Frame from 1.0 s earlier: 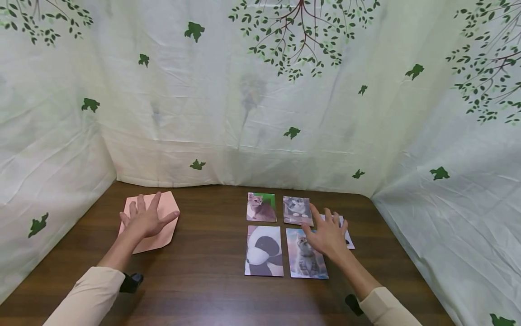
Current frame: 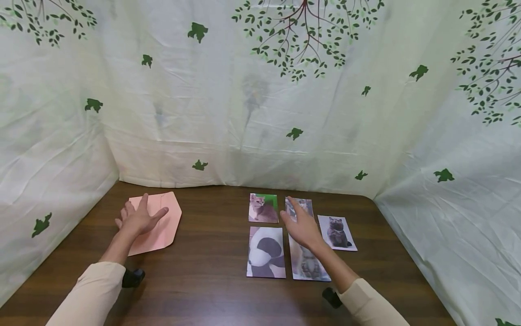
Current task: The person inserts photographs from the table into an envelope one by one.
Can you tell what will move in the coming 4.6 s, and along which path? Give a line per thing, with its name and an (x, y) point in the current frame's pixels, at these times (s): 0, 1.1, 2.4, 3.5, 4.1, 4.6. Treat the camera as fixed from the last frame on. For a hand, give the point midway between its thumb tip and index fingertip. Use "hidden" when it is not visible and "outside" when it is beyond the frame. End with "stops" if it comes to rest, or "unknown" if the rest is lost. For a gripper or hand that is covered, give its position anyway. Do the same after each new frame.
pink envelope: (153, 223) (153, 223) (157, 226) (176, 229) (193, 228) (207, 227)
left hand: (149, 201) (147, 210) (148, 215) (171, 217) (189, 214) (202, 212)
right hand: (278, 203) (256, 205) (248, 209) (260, 208) (280, 204) (304, 202)

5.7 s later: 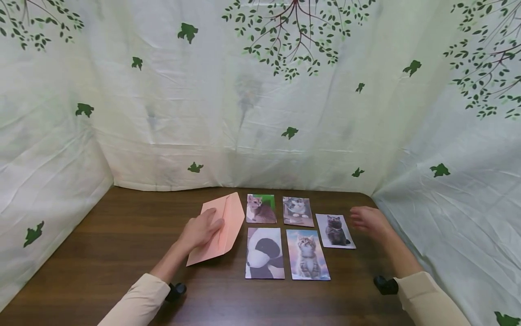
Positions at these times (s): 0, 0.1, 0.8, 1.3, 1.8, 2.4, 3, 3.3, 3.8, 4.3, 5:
right hand: (345, 210) (346, 211) (352, 222) (352, 227) (349, 226) (348, 228) (345, 228) (344, 227) stops

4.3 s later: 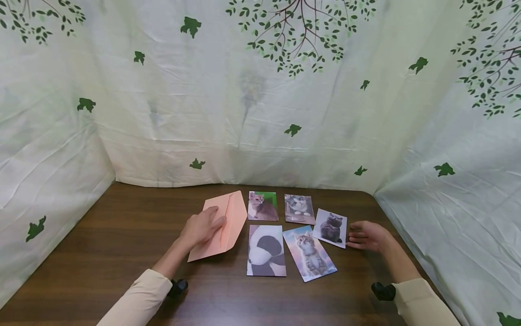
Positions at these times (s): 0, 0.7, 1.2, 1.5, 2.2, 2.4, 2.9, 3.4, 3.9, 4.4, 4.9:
photo of dark cat on white background: (330, 227) (329, 227) (327, 224) (327, 225) (326, 223) (326, 223) (326, 222) (326, 222) (331, 221) (336, 217) (330, 209)
right hand: (343, 226) (343, 226) (340, 225) (337, 224) (334, 220) (333, 220) (332, 220) (332, 221) (337, 219) (343, 214) (338, 206)

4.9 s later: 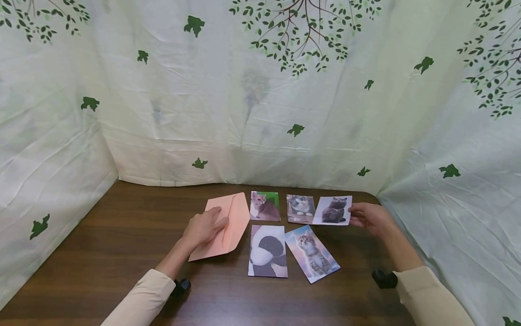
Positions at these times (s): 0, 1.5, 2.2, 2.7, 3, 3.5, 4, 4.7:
photo of dark cat on white background: (333, 210) (283, 197) (263, 205) (251, 212) (247, 213) (240, 217) (236, 217) (232, 219)
right hand: (341, 206) (291, 192) (269, 198) (257, 203) (253, 205) (244, 208) (238, 210) (232, 212)

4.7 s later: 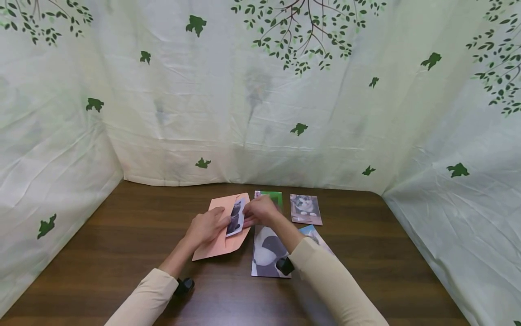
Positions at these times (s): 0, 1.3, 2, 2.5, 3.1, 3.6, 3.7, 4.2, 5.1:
right hand: (235, 212) (226, 216) (227, 217) (237, 211) (252, 202) (270, 199) (274, 199) (294, 194) (317, 202)

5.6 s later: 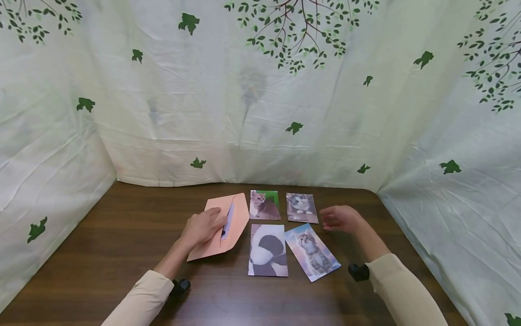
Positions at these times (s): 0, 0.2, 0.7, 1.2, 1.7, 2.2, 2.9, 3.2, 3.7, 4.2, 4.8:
right hand: (314, 212) (310, 217) (307, 220) (307, 222) (308, 223) (307, 224) (308, 225) (307, 226) stops

